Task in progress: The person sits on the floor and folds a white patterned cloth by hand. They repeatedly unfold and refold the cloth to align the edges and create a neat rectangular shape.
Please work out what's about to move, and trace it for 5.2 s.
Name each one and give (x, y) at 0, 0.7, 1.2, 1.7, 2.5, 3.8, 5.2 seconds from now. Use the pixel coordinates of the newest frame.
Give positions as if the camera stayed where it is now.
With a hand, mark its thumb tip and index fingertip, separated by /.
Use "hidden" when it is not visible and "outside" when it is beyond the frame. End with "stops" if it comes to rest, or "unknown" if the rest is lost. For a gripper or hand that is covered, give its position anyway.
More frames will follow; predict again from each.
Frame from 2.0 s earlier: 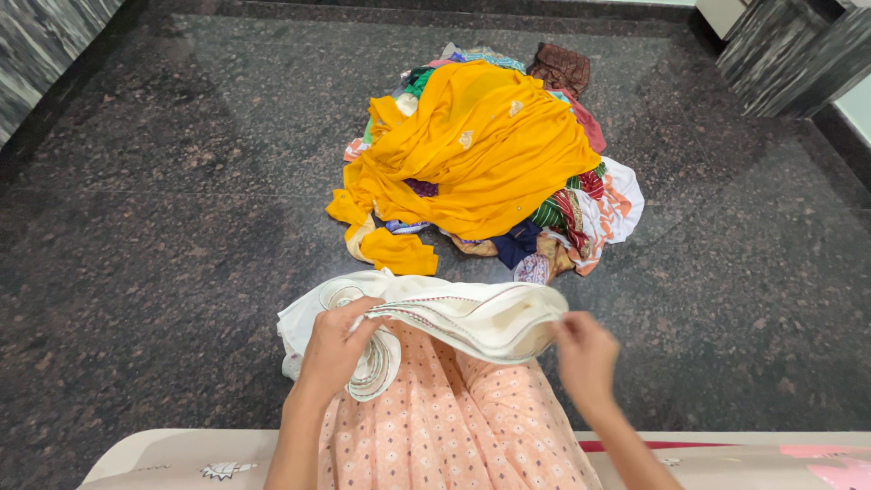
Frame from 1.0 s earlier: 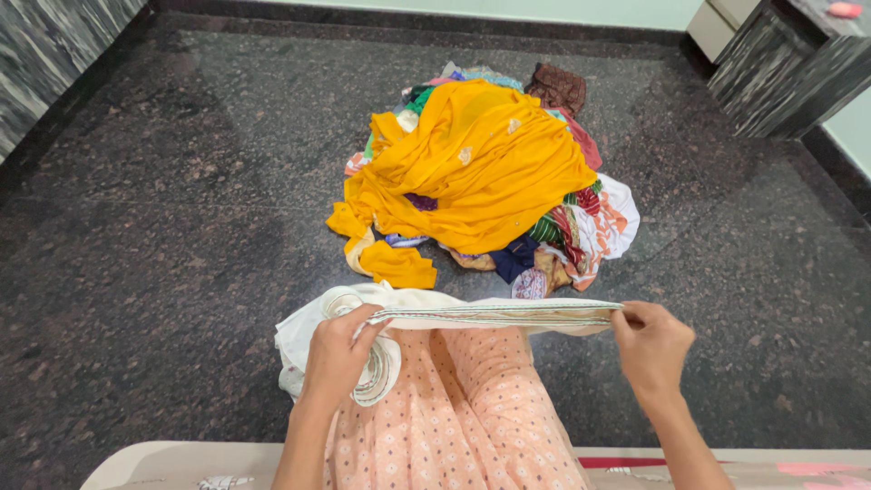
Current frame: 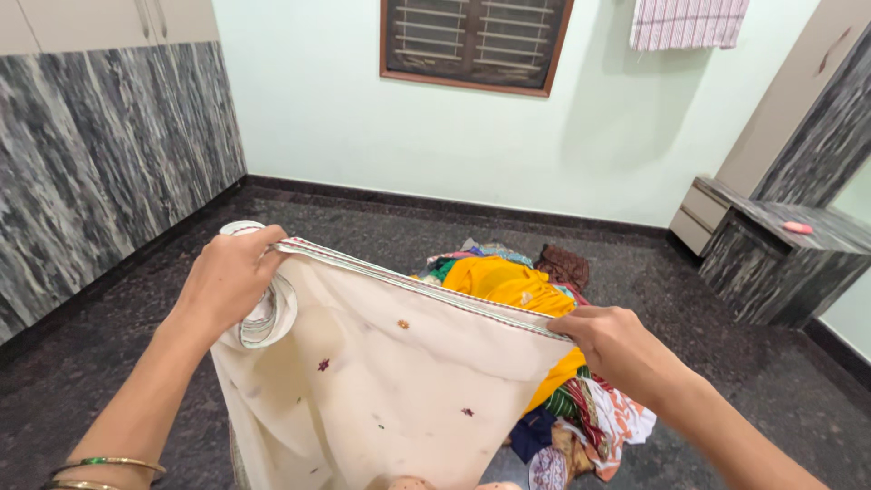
white patterned cloth: (388, 374) (433, 313) (378, 426) outside (433, 480) (418, 472) (388, 489)
left hand: (281, 250)/(283, 239) (354, 206)/(343, 216) (362, 392)/(377, 392) outside (329, 483)/(356, 479) outside outside/(309, 487)
right hand: (585, 343)/(556, 324) (652, 242)/(661, 235) (663, 304)/(654, 299) (632, 458)/(635, 451) outside outside (475, 477)/(479, 462)

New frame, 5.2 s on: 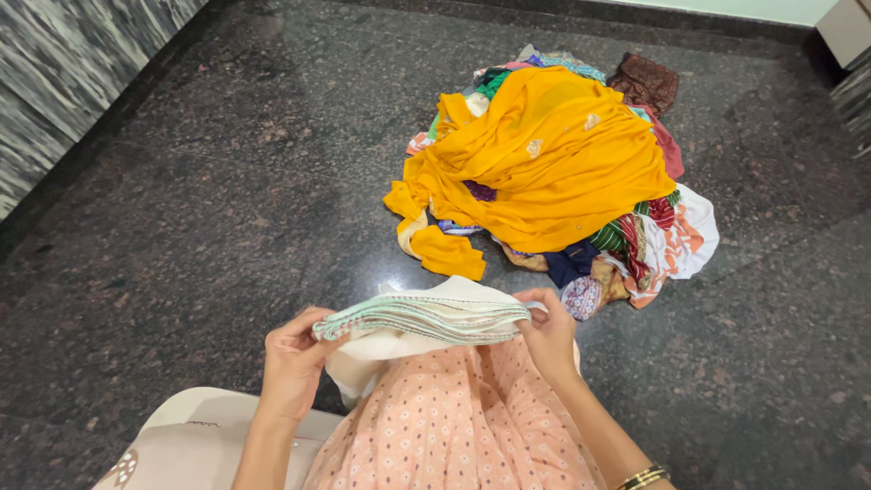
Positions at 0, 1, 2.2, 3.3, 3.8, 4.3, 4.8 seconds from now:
white patterned cloth: (425, 324) (422, 325) (415, 330) (423, 333) (415, 291) (489, 167) (545, 65)
left hand: (345, 339)/(342, 320) (347, 335)/(342, 317) (366, 346)/(364, 327) (368, 361)/(367, 339) (342, 290)/(336, 268) outside outside
right hand: (516, 316)/(522, 303) (519, 318)/(517, 306) (481, 342)/(479, 332) (500, 334)/(500, 323) (531, 260)/(534, 250) outside outside

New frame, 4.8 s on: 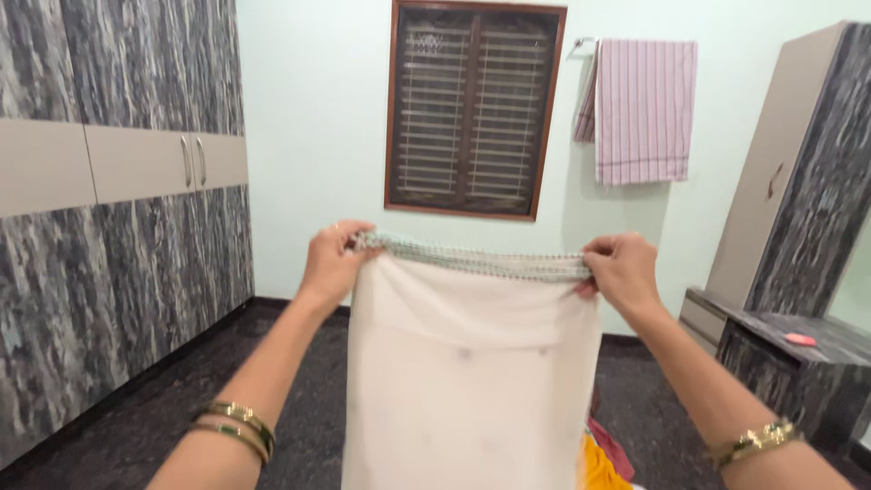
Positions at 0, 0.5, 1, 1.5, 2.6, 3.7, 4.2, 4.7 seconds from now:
white patterned cloth: (472, 367) (470, 363) (457, 368) (490, 421) (479, 421) (475, 414) outside outside
left hand: (381, 249)/(375, 230) (397, 236)/(395, 219) (382, 234)/(384, 223) (328, 341)/(339, 322) (402, 320)/(407, 319) (409, 264)/(403, 269) outside outside
right hand: (588, 255)/(581, 256) (608, 270)/(609, 257) (593, 304)/(600, 312) (655, 352)/(672, 336) (585, 320)/(580, 317) (580, 265)/(579, 274) outside outside

